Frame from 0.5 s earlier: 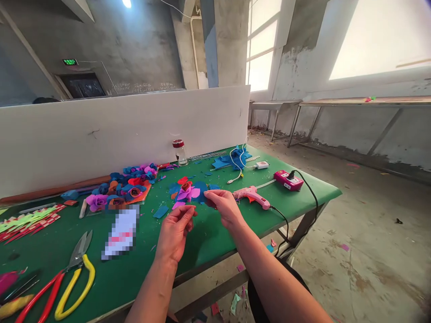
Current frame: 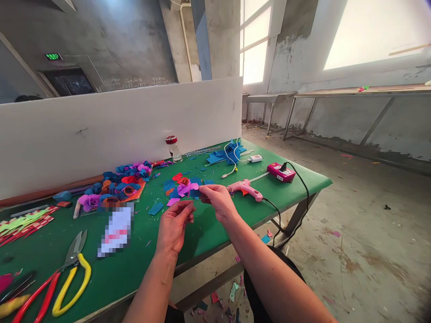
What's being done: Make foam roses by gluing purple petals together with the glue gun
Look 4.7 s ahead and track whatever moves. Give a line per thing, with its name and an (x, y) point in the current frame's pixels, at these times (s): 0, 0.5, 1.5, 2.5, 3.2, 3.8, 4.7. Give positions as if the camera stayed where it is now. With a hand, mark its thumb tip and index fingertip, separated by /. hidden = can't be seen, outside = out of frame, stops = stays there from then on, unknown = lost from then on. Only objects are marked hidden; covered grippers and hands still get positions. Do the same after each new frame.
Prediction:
purple and blue foam rose on a wire stem: (187, 188) (187, 188) (185, 197) (184, 192) (183, 197) (184, 194) (185, 191)
blue foam petal: (197, 188) (196, 187) (188, 184) hidden hidden hidden hidden
left hand: (196, 204)/(192, 203) (196, 206)/(193, 203) (187, 206)/(188, 214) (191, 205)/(190, 203) (182, 207)/(185, 210) (182, 206)/(186, 208) (190, 204)/(190, 203)
right hand: (199, 187)/(196, 192) (197, 188)/(195, 194) (195, 189)/(196, 204) (192, 193)/(188, 195) (185, 203)/(183, 199) (188, 198)/(182, 195) (192, 200)/(189, 199)

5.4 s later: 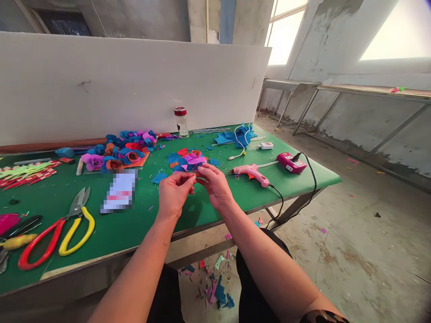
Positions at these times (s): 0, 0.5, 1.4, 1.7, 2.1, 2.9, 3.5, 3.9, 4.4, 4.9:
purple and blue foam rose on a wire stem: (193, 161) (192, 160) (193, 161) (195, 161) (191, 161) (188, 163) (189, 163) (189, 164) (189, 164) (184, 167)
left hand: (197, 176)/(195, 176) (195, 177)/(195, 177) (197, 177)/(197, 177) (200, 177)/(199, 175) (192, 175)/(191, 173) (188, 173)/(187, 169) (188, 175)/(185, 171) (184, 175)/(184, 174) (192, 174)/(191, 172) (192, 177)/(185, 173)
right hand: (199, 169)/(199, 168) (190, 176)/(196, 169) (192, 174)/(197, 169) (195, 171)/(199, 167) (192, 174)/(197, 168) (192, 176)/(196, 169) (193, 175)/(196, 169) (193, 176)/(196, 169) (194, 175)/(199, 167) (191, 179)/(194, 168)

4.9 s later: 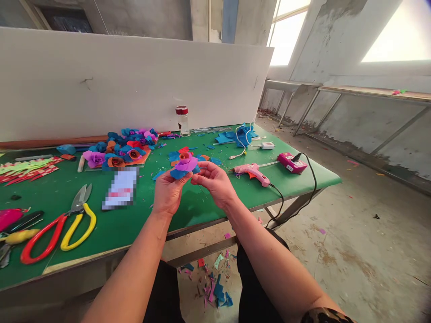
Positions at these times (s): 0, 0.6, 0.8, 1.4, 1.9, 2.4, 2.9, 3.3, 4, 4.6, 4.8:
purple and blue foam rose on a wire stem: (185, 164) (181, 165) (194, 176) (198, 178) (200, 180) (204, 181) (178, 165) (170, 159) (166, 161) stops
pink hot glue gun: (251, 172) (251, 172) (251, 172) (251, 172) (251, 172) (251, 172) (251, 172) (251, 172) (264, 157) (215, 157) (209, 161)
left hand: (193, 175)/(186, 171) (191, 174)/(187, 168) (193, 181)/(194, 180) (192, 181)/(197, 183) (200, 185)/(203, 183) (202, 186)/(206, 185) (189, 172)/(185, 168) (182, 167)/(175, 166) (177, 167)/(173, 166) stops
right hand: (192, 177)/(195, 166) (192, 179)/(190, 167) (202, 180)/(194, 165) (208, 181)/(196, 163) (209, 163)/(205, 172) (211, 164)/(208, 173) (226, 147)/(208, 154) (245, 149)/(238, 153) (260, 158)/(262, 166) (219, 171)/(217, 166) (215, 176)/(215, 170)

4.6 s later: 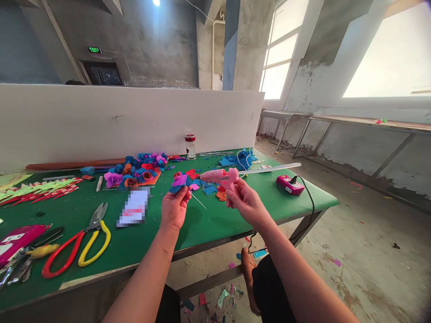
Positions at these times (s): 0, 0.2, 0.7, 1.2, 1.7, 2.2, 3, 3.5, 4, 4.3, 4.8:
purple and blue foam rose on a wire stem: (180, 181) (181, 182) (181, 183) (182, 183) (182, 183) (182, 182) (181, 182) (180, 182) (183, 181) (185, 181) (189, 183)
pink hot glue gun: (222, 179) (217, 182) (215, 181) (215, 182) (214, 182) (216, 181) (220, 180) (224, 183) (247, 186) (255, 187) (258, 190)
left hand: (189, 187)/(184, 186) (189, 187)/(185, 186) (190, 188)/(186, 187) (190, 188)/(186, 187) (191, 188)/(186, 187) (190, 189)/(187, 187) (189, 188)/(186, 188) (187, 188)/(184, 188) (189, 186)/(185, 187) (191, 187)/(187, 186) (197, 191)/(195, 189)

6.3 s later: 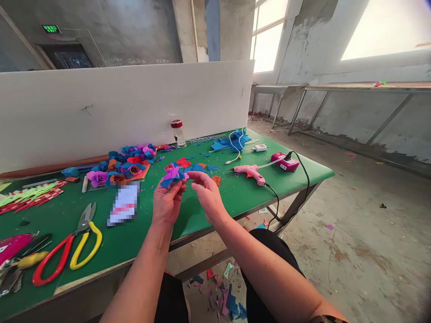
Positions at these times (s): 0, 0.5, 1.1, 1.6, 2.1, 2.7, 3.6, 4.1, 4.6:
purple and blue foam rose on a wire stem: (174, 175) (176, 176) (177, 175) (173, 174) (181, 176) (183, 176) stops
left hand: (184, 181)/(177, 174) (187, 183)/(179, 175) (187, 182)/(179, 180) (182, 183)/(177, 181) (190, 185)/(186, 181) (192, 185)/(187, 181) stops
right hand: (193, 185)/(186, 174) (193, 186)/(186, 178) (191, 188)/(182, 177) (198, 173)/(193, 174) (188, 180)/(187, 181) (190, 182)/(189, 178) (191, 183)/(191, 180) (190, 182)/(193, 182) (192, 181)/(195, 183)

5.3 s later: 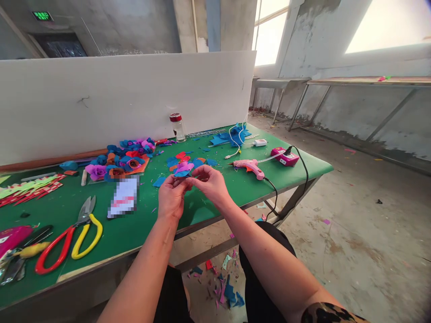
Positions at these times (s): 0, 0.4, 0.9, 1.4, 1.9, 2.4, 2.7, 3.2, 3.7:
purple and blue foam rose on a wire stem: (184, 170) (185, 169) (187, 174) (194, 160) (201, 159) (193, 165) (193, 171) (195, 179) (184, 164)
left hand: (193, 179)/(186, 175) (192, 180)/(186, 175) (183, 182)/(184, 182) (194, 181)/(197, 172) (195, 177)/(199, 180) (196, 180)/(199, 180) (194, 184)/(198, 190) (194, 192)/(198, 196) (189, 181)/(191, 183)
right hand: (188, 179)/(193, 176) (190, 179)/(192, 174) (185, 183)/(188, 171) (198, 169)/(198, 171) (202, 167)/(202, 170) (189, 178)/(191, 173) (193, 182)/(193, 179) (193, 187)/(194, 187) (189, 176)/(185, 177)

